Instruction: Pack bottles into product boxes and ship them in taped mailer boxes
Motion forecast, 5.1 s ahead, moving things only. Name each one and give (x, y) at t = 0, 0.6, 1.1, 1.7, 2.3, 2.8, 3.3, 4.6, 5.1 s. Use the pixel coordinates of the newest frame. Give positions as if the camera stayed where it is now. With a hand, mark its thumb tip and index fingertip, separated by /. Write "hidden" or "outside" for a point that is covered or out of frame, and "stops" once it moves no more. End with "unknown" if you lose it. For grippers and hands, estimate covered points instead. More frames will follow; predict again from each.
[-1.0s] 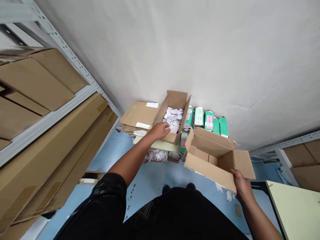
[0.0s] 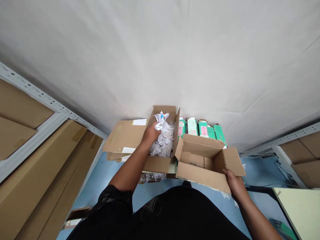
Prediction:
small brown cardboard mailer box: (204, 162) (201, 175) (208, 187) (271, 227) outside outside outside stops
crumpled white paper wad: (161, 121) (166, 121) (199, 169) outside stops
left hand: (159, 130)/(159, 123) (154, 140)/(157, 132) (196, 195)/(211, 182) (246, 202)/(239, 181) outside outside outside outside outside
right hand: (224, 170)/(225, 166) (224, 193)/(224, 186) (242, 211)/(238, 198) outside outside outside outside outside outside

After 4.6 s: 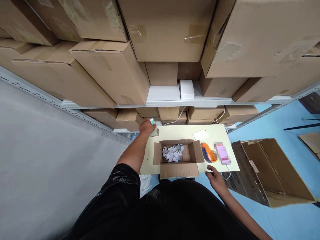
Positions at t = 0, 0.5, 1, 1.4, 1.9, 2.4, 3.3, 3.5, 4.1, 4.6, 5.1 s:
small brown cardboard mailer box: (178, 157) (178, 157) (179, 159) (179, 157) (177, 157) (175, 154) outside outside outside outside outside
green and pink product box: (154, 127) (167, 139) (178, 150) (178, 151) outside stops
left hand: (155, 124)/(150, 120) (156, 139)/(153, 132) (170, 151)/(167, 144) (171, 158)/(172, 148) (158, 158)/(147, 152) (159, 166)/(159, 162) unknown
right hand: (206, 171)/(206, 167) (205, 162)/(203, 160) (190, 158)/(190, 158) (191, 161)/(192, 156) (192, 157)/(193, 156) (191, 157)/(191, 151) outside outside outside outside outside

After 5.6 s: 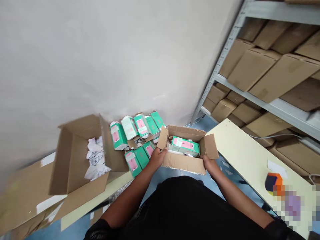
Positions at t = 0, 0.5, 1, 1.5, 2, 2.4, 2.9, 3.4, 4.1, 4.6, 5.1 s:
small brown cardboard mailer box: (185, 149) (252, 149) (264, 147) (260, 139) (261, 139) (263, 139) (262, 140) (262, 134) (262, 134) (262, 134) (263, 138)
orange and blue tape dispenser: (274, 184) (274, 184) (274, 184) (274, 184) (274, 184) (274, 184) (271, 172) (259, 142) (255, 142) (252, 141) (255, 140)
left hand: (167, 147)/(167, 144) (229, 141)/(230, 136) (245, 142)/(243, 138) (253, 126)/(252, 123) (247, 135)/(249, 136) (248, 136)/(248, 137) (249, 139)/(249, 141) (256, 128)/(256, 134) (236, 126)/(235, 129) (233, 132)/(234, 130) (242, 144)/(246, 132)
right hand: (202, 155)/(203, 146) (260, 160)/(257, 159) (263, 166)/(268, 157) (263, 163)/(263, 156) (264, 154)/(267, 156) (273, 160)/(269, 161) (278, 173)/(276, 176) (271, 137)/(270, 146) (261, 136)/(264, 145) (258, 135)/(258, 142) (259, 135)/(260, 142)

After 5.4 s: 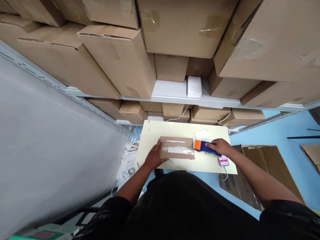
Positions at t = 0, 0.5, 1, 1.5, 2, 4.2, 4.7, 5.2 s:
small brown cardboard mailer box: (177, 148) (178, 148) (177, 148) (176, 148) (177, 145) (175, 145) (170, 145) (170, 144)
orange and blue tape dispenser: (206, 147) (206, 151) (206, 152) (204, 153) (204, 153) hidden (188, 144) (188, 170)
left hand: (168, 158)/(163, 142) (168, 158)/(163, 141) (167, 156)/(158, 141) (164, 147)/(164, 145) (159, 160)/(159, 148) (168, 145)/(180, 140) (172, 164)/(176, 148) (176, 160)/(176, 144)
right hand: (206, 144)/(214, 151) (199, 145)/(207, 148) (206, 152)/(210, 156) (194, 148)/(192, 152) (197, 159)/(198, 151) unknown

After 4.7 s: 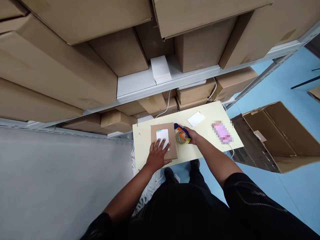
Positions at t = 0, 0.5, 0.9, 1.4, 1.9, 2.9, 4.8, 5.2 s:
small brown cardboard mailer box: (163, 141) (164, 140) (167, 142) (161, 136) (164, 141) (166, 140) (167, 132) (167, 135)
orange and blue tape dispenser: (182, 134) (189, 161) (190, 149) (187, 139) (183, 138) (191, 138) (183, 158) (200, 141)
left hand: (170, 161)/(169, 144) (173, 155)/(168, 139) (174, 163)/(173, 144) (166, 149)/(165, 136) (169, 164)/(169, 144) (163, 155)/(166, 138) (174, 148)/(166, 133) (174, 148)/(167, 138)
right hand: (184, 126)/(181, 132) (189, 153)/(184, 159) (191, 143)/(186, 146) (188, 133)/(184, 138) (184, 133)/(179, 137) (191, 131)/(188, 135) (181, 155)/(186, 157) (199, 146)/(202, 146)

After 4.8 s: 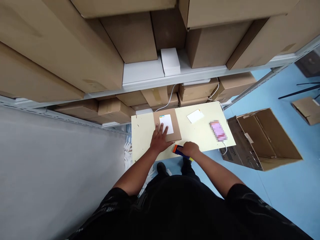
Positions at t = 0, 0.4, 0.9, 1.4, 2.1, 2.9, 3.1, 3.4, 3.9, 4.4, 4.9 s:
small brown cardboard mailer box: (167, 126) (167, 129) (169, 132) (166, 138) (169, 134) (169, 131) stops
orange and blue tape dispenser: (182, 151) (199, 137) (199, 138) (199, 138) (197, 136) (201, 132) stops
white shipping label: (195, 116) (195, 116) (195, 116) (195, 116) (195, 116) (195, 116) (195, 116) (195, 116) (196, 115) (201, 109) (211, 113)
left hand: (174, 142)/(167, 127) (173, 141)/(167, 131) (159, 124)/(156, 122) (147, 129)/(150, 133) (169, 125)/(170, 126) (196, 120)/(195, 117) (195, 119)/(194, 118) (194, 115)/(195, 115) (203, 106)/(204, 108) (200, 114)/(199, 108) (200, 116)/(200, 109)
right hand: (179, 148)/(184, 151) (197, 142)/(199, 142) (184, 136)/(182, 143) (178, 125)/(179, 130) (195, 139)/(195, 139) (221, 132)/(219, 135) (218, 131)/(216, 134) (214, 131)/(212, 134) (206, 112)/(207, 108) (212, 102)/(212, 105) (221, 108)/(221, 112)

